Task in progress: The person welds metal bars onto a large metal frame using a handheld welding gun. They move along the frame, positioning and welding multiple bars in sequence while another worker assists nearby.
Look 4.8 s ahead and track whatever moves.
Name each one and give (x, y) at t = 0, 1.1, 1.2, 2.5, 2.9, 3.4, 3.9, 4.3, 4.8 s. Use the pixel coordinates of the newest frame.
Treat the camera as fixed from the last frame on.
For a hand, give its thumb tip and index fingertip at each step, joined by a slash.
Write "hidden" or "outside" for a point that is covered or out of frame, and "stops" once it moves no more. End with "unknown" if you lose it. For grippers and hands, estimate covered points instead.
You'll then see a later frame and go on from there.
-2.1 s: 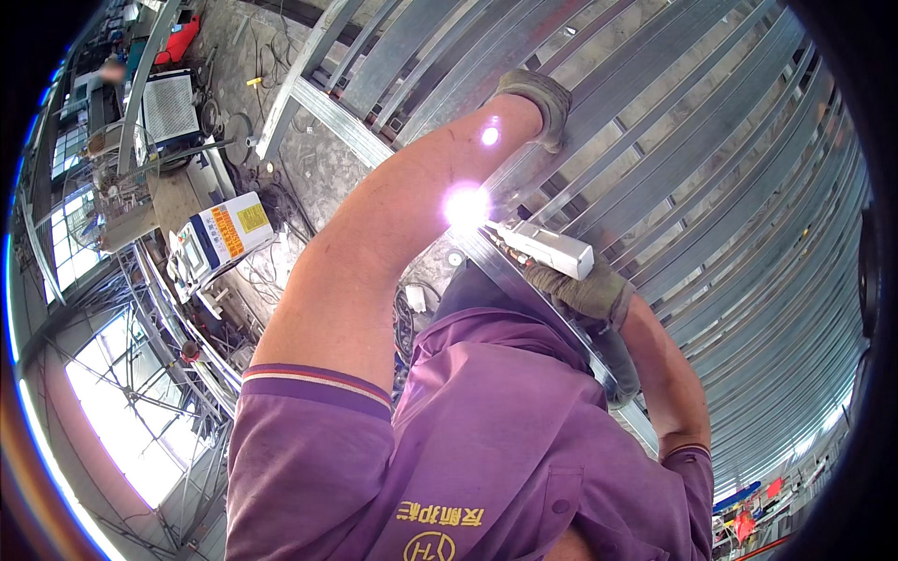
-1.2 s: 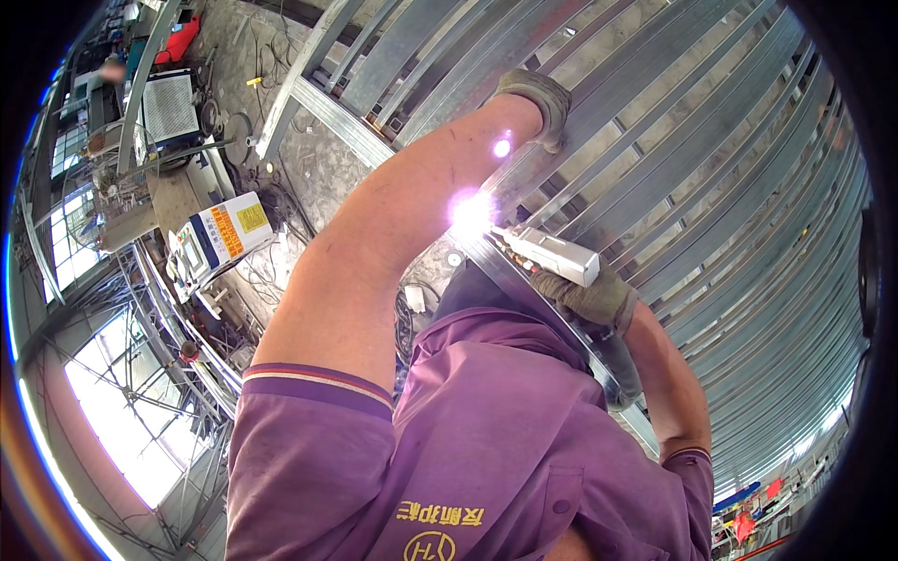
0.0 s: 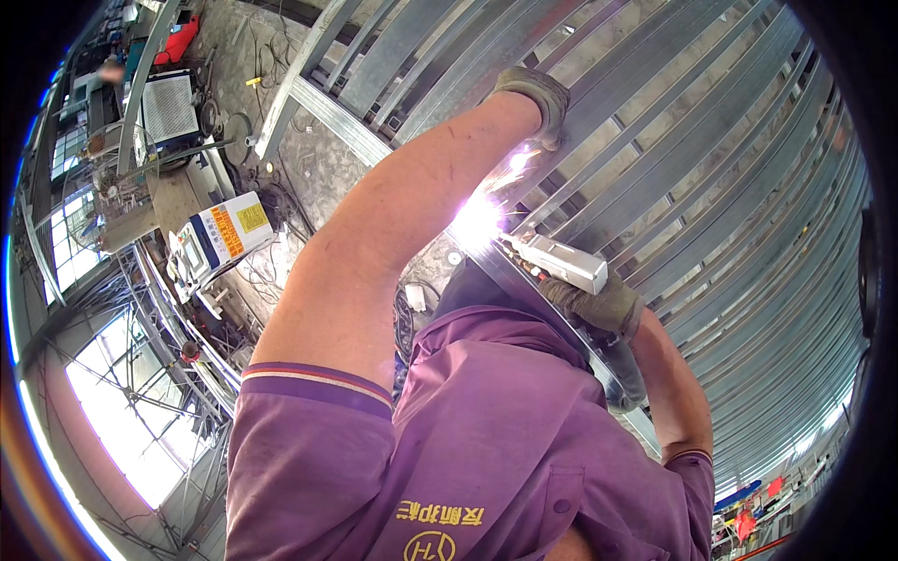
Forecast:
silver handheld welding gun: (565, 264) (574, 273) (583, 278) (584, 241) (575, 229) (529, 205) (521, 211) stops
left hand: (549, 143)/(542, 118) (542, 139)/(537, 116) (543, 139)/(537, 116) (510, 111)/(499, 103) (516, 116)/(497, 112) (512, 111)/(510, 107) (521, 114)/(504, 115) stops
right hand: (543, 293)/(542, 268) (561, 297)/(560, 278) (565, 298)/(562, 280) (561, 268)/(563, 248) (545, 255)/(544, 237) (506, 228)/(508, 223) (500, 233)/(504, 222) (500, 233)/(502, 223) (503, 236)/(505, 230)

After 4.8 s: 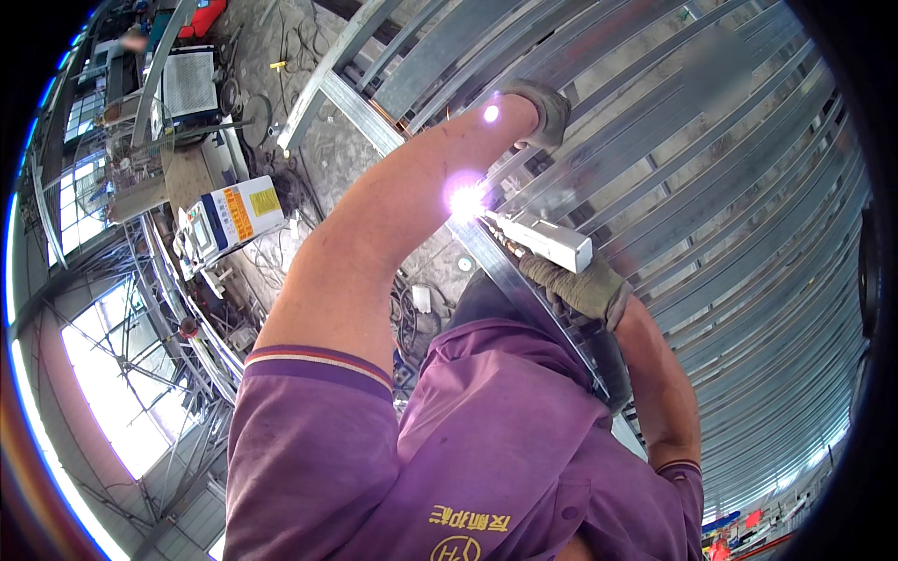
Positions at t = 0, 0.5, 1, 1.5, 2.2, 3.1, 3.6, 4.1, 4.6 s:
silver handheld welding gun: (549, 241) (528, 248) (563, 241) (553, 240) (548, 242) (550, 245) (550, 249) (590, 280) (595, 276)
left hand: (552, 139)/(535, 134) (541, 146)/(525, 131) (550, 147)/(538, 132) (546, 139)/(542, 136) (554, 142)/(545, 133) (549, 141)/(539, 134) (550, 140)/(539, 134) (558, 141)/(545, 135) (512, 96)/(489, 82)
right hand: (525, 262)/(527, 254) (521, 270)/(506, 247) (537, 267)/(535, 254) (529, 266)/(529, 255) (526, 265)/(529, 255) (528, 271)/(530, 262) (528, 275)/(530, 262) (560, 300)/(563, 286) (567, 304)/(574, 286)

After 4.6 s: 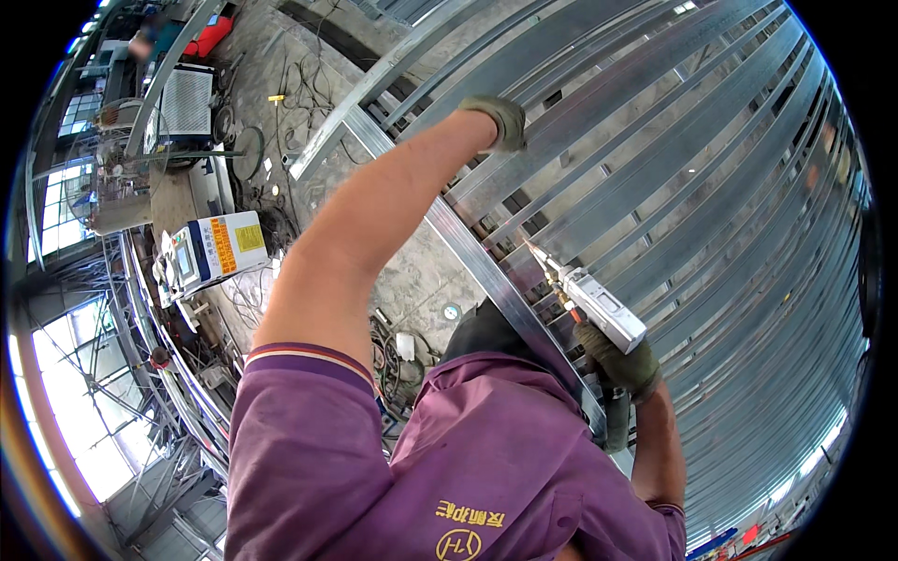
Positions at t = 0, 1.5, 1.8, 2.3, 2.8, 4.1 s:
silver handheld welding gun: (600, 309) (526, 231) (522, 234) (520, 236) (524, 237) (532, 244)
left hand: (525, 148)/(502, 134) (516, 172)/(507, 153) stops
right hand: (578, 335)/(580, 320) (504, 250)/(501, 242) (503, 255)/(502, 247) (500, 257)/(502, 252) (504, 258)/(505, 253) (510, 265)/(512, 258)

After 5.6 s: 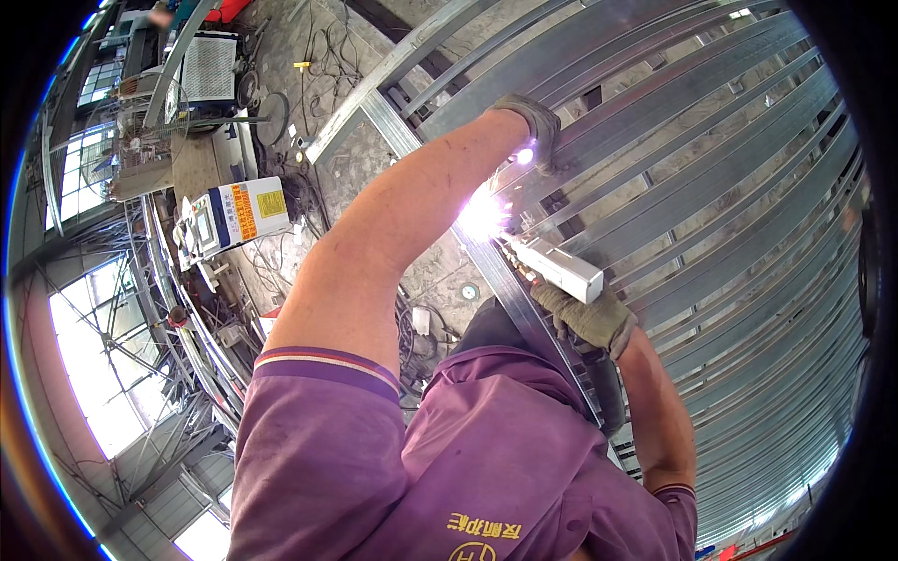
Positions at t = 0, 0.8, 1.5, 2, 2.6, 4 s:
silver handheld welding gun: (561, 269) (566, 277) (576, 290) (579, 306) (571, 313) (552, 300)
left hand: (545, 173)/(537, 150) (549, 169)/(538, 149) (543, 163)/(534, 148) (547, 172)/(532, 146) (561, 177)/(534, 149) (564, 160)/(536, 104)
right hand: (537, 291)/(537, 282) (542, 301)/(540, 287) (550, 313)/(550, 292) (552, 336)/(554, 309) (549, 339)/(552, 308) (532, 325)/(539, 318)

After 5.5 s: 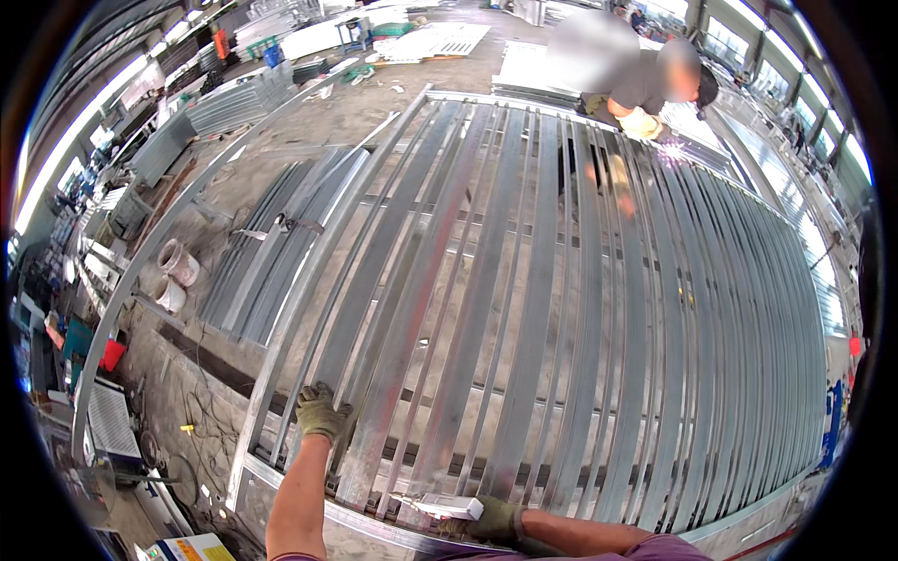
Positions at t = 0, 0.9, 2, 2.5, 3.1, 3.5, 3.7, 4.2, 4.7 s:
silver handheld welding gun: (449, 506) (478, 504) (625, 490) (678, 443) (660, 442) stops
left hand: (352, 410)/(317, 384) (456, 424)/(437, 381) (555, 423)/(544, 390) (567, 365)/(550, 333) (568, 368)/(555, 335) (567, 367)/(554, 335) (570, 366)/(554, 335) (624, 355)/(613, 326) (623, 355)/(613, 325)
right hand: (456, 527)/(451, 515) (473, 527)/(478, 518) (619, 511)/(613, 501) (672, 456)/(664, 458) (663, 451)/(649, 457) (663, 452)/(651, 457) (659, 451)/(650, 456) stops

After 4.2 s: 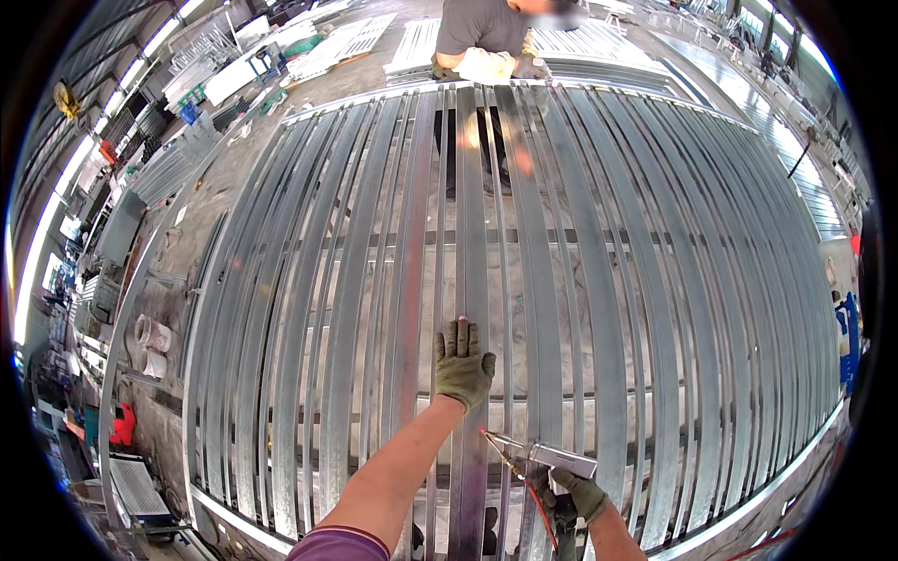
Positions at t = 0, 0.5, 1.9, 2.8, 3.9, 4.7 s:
silver handheld welding gun: (558, 459) (558, 461) (557, 461) (561, 459) (446, 514) (318, 534)
right hand: (554, 470)/(542, 477) (551, 475)/(544, 477) (551, 474)/(542, 479) (554, 469)/(544, 476) (436, 532)/(446, 528) (314, 550)/(323, 549)

